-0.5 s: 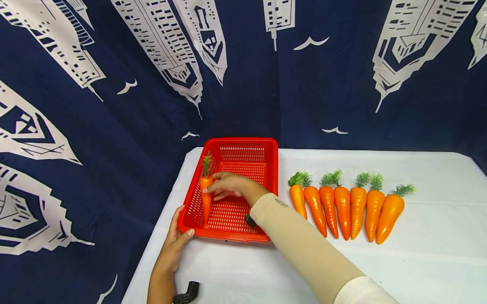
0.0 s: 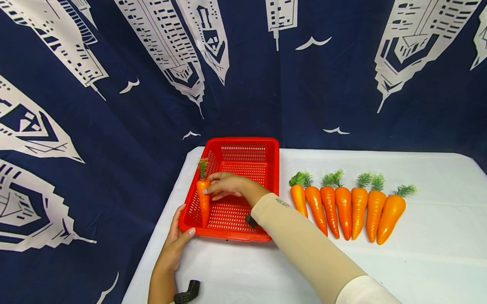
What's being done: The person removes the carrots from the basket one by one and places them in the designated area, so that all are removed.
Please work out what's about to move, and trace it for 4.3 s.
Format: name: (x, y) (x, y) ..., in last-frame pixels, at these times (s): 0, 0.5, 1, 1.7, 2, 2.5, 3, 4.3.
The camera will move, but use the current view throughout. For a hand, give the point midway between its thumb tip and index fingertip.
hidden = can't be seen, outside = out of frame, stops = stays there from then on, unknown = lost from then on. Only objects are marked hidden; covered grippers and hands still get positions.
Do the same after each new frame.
orange toy carrot with green leaves: (204, 197) (205, 186) (211, 178) (222, 166) (236, 155) (276, 159) (318, 170) hidden
right hand: (208, 188) (209, 178) (217, 170) (229, 157) (244, 149) (285, 149) (329, 160) unknown

